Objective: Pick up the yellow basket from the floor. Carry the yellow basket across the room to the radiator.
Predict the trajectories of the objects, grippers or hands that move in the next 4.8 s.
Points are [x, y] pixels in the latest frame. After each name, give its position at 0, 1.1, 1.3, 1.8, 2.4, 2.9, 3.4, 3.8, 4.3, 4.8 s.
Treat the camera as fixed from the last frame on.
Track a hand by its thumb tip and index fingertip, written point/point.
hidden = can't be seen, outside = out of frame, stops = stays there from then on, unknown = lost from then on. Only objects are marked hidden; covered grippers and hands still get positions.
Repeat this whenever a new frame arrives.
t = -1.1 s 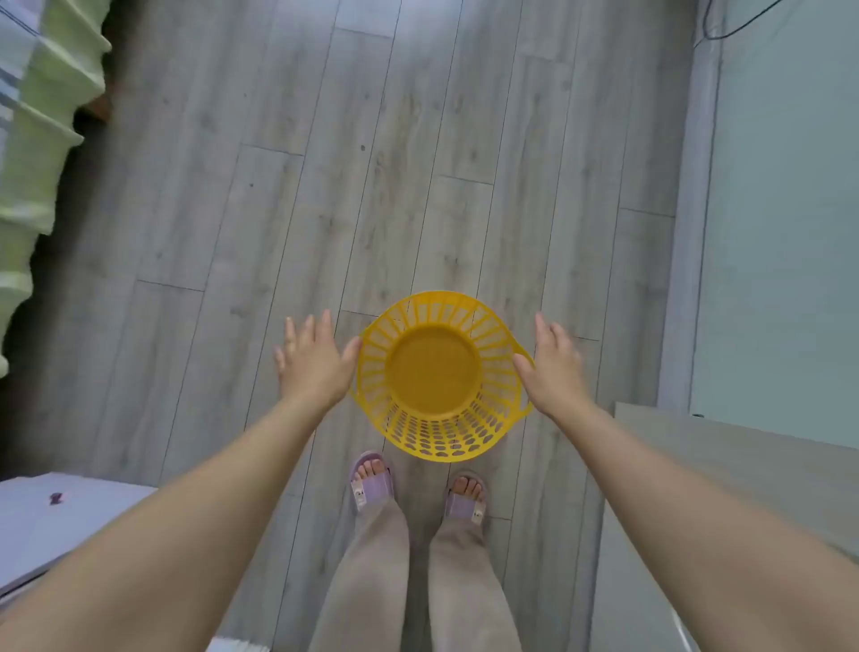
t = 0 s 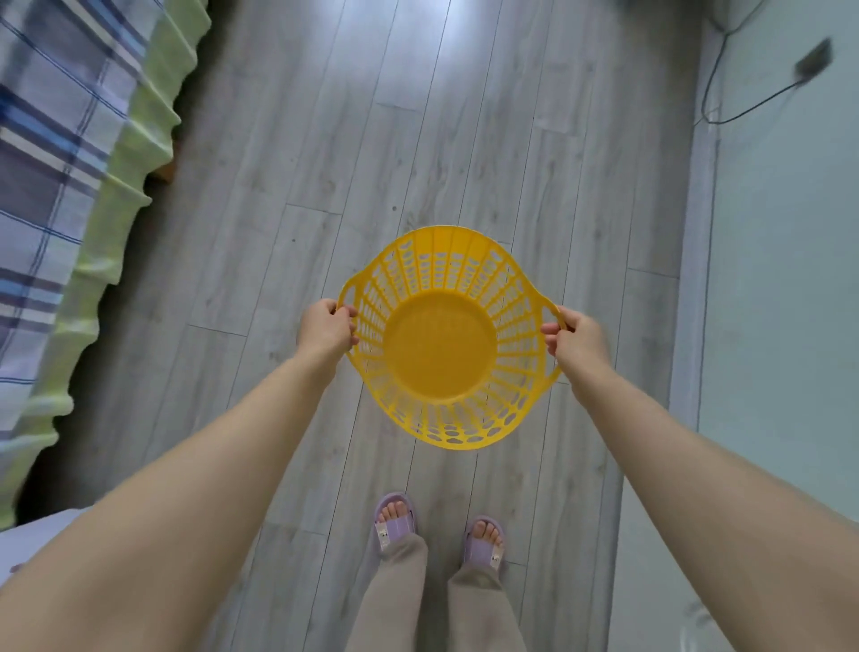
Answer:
yellow plastic basket: [447, 339] outside outside outside outside outside outside outside outside outside
left hand: [338, 313]/[358, 314] outside outside outside outside outside outside outside outside outside
right hand: [563, 335]/[545, 304] outside outside outside outside outside outside outside outside outside

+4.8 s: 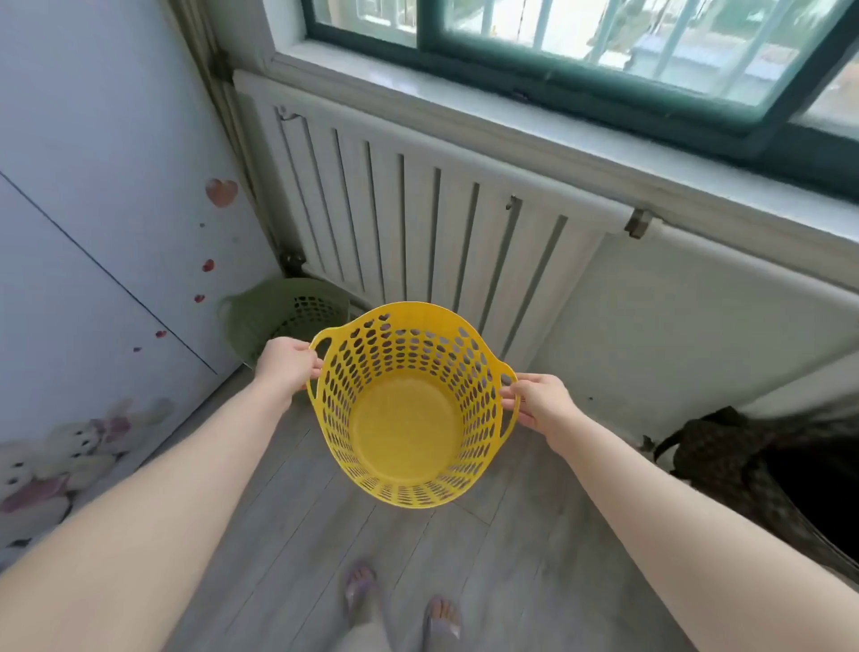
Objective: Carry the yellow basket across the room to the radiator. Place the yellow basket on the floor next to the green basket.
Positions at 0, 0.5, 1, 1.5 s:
yellow plastic basket: [409, 405] [392, 361] [390, 368] [390, 374]
left hand: [309, 351]/[312, 346] [335, 327]/[341, 324] [347, 348]/[352, 351] [342, 355]/[345, 354]
right hand: [509, 389]/[498, 377] [461, 372]/[457, 378] [433, 385]/[432, 379] [425, 389]/[421, 385]

